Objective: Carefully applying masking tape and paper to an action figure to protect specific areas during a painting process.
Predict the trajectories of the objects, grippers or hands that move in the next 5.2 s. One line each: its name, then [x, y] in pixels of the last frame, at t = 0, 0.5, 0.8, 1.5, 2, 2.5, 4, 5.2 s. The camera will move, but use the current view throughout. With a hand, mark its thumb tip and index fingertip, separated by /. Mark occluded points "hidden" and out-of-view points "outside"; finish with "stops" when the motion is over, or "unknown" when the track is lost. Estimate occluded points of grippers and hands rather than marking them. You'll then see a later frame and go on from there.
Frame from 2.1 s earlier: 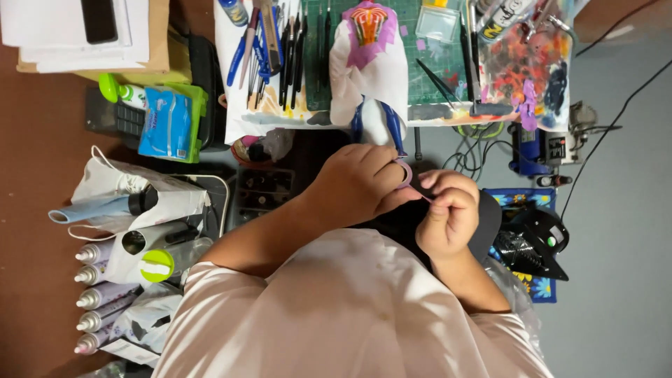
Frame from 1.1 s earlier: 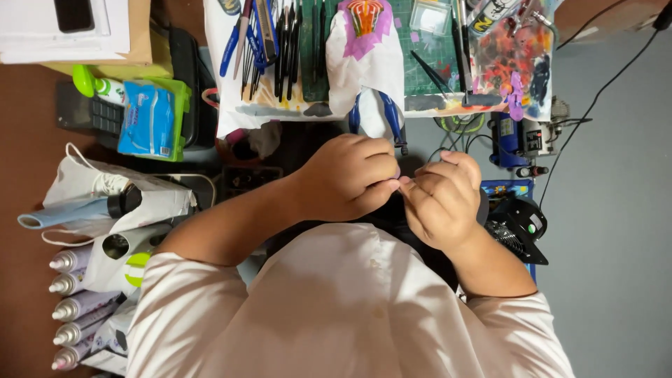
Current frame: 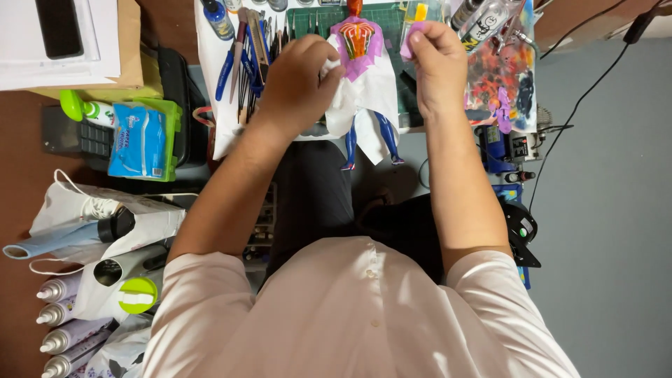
piece of purple masking tape: [407, 44] [393, 31] [391, 28] [389, 35] [385, 35] [385, 31] [378, 26] [384, 22]
left hand: [337, 67]/[335, 62] [351, 88]/[348, 76] [341, 89]/[347, 82] [345, 97]/[348, 86] [346, 98]/[349, 86] [348, 98]/[351, 86] [367, 42]/[371, 34] [365, 46]/[381, 27]
right hand: [413, 36]/[415, 30] [393, 31]/[395, 29] [388, 28]/[394, 27] [382, 35]/[387, 37] [382, 35]/[386, 36] [381, 33]/[386, 38] [389, 36]/[380, 36] [383, 27]/[389, 26]

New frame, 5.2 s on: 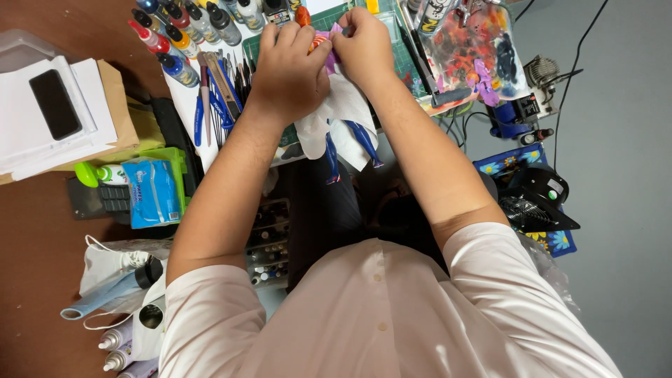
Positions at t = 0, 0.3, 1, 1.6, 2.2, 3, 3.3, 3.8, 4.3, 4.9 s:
Spider-Man action figure masked with paper and tape: [332, 86] [326, 90] [325, 97] [335, 172] [359, 259] [368, 287] [370, 297] [370, 298] [369, 303] [369, 309]
piece of purple masking tape: [336, 30] [335, 38] [335, 38] [362, 97] [388, 154] [409, 184] [416, 194] [418, 189] [421, 184] [418, 192]
left hand: [317, 64]/[327, 42] [284, 88]/[294, 69] [293, 155]/[294, 143] [316, 170]/[300, 128] [344, 243]/[342, 189] [365, 257]/[355, 205] [371, 259]/[353, 206] [372, 259]/[352, 207] [370, 261]/[346, 216] [369, 266]/[347, 224]
right hand: [338, 35]/[343, 32] [367, 57]/[369, 47] [360, 152]/[358, 158] [389, 242]/[382, 230] [425, 287]/[409, 270] [384, 244]/[401, 199] [393, 257]/[436, 218] [405, 256]/[424, 255] [410, 247]/[426, 246] [410, 263]/[424, 254]

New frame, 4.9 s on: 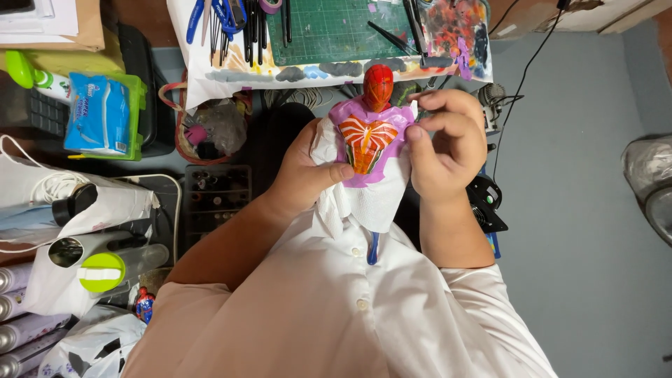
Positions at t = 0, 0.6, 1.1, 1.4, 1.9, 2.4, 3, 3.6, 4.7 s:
Spider-Man action figure masked with paper and tape: [368, 170] [359, 168] [360, 169] [360, 170] [359, 168] [359, 167] [362, 169] [361, 169] [365, 150]
piece of purple masking tape: [405, 120] [396, 121] [399, 120] [399, 121] [396, 118] [389, 116] [394, 115] [394, 114] hidden
left hand: [355, 171]/[341, 128] [356, 169]/[343, 126] [356, 171]/[344, 127] [356, 171]/[342, 127] [356, 169]/[343, 125] [355, 166]/[343, 124] [355, 169]/[341, 123] [353, 166]/[339, 123] [359, 147]/[339, 113]
right hand: [414, 126]/[425, 125] [391, 134]/[422, 94] [397, 130]/[424, 103] [393, 134]/[426, 97] [391, 128]/[426, 100] [396, 123]/[402, 101] [395, 119]/[403, 101] [391, 118]/[398, 103] [390, 114]/[394, 76]

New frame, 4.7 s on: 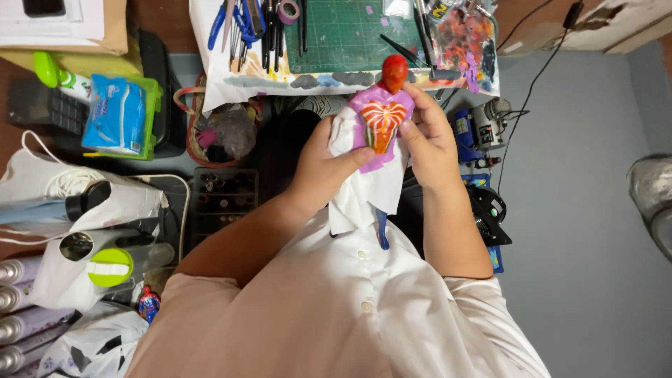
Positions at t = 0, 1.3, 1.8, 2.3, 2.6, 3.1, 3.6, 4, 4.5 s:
left hand: [371, 152]/[352, 118] [360, 114]/[360, 101] [362, 122]/[358, 107] [363, 125]/[359, 113] [369, 132]/[360, 111] [368, 128]/[361, 108] [365, 151]/[360, 129] [342, 144]/[357, 110] [343, 177]/[357, 159]
right hand: [402, 121]/[407, 85] [409, 113]/[405, 92] [413, 117]/[410, 94] [415, 123]/[414, 100] [416, 121]/[414, 97] [416, 119]/[415, 97] [413, 118]/[411, 96] [405, 116]/[408, 89] [407, 119]/[409, 93]

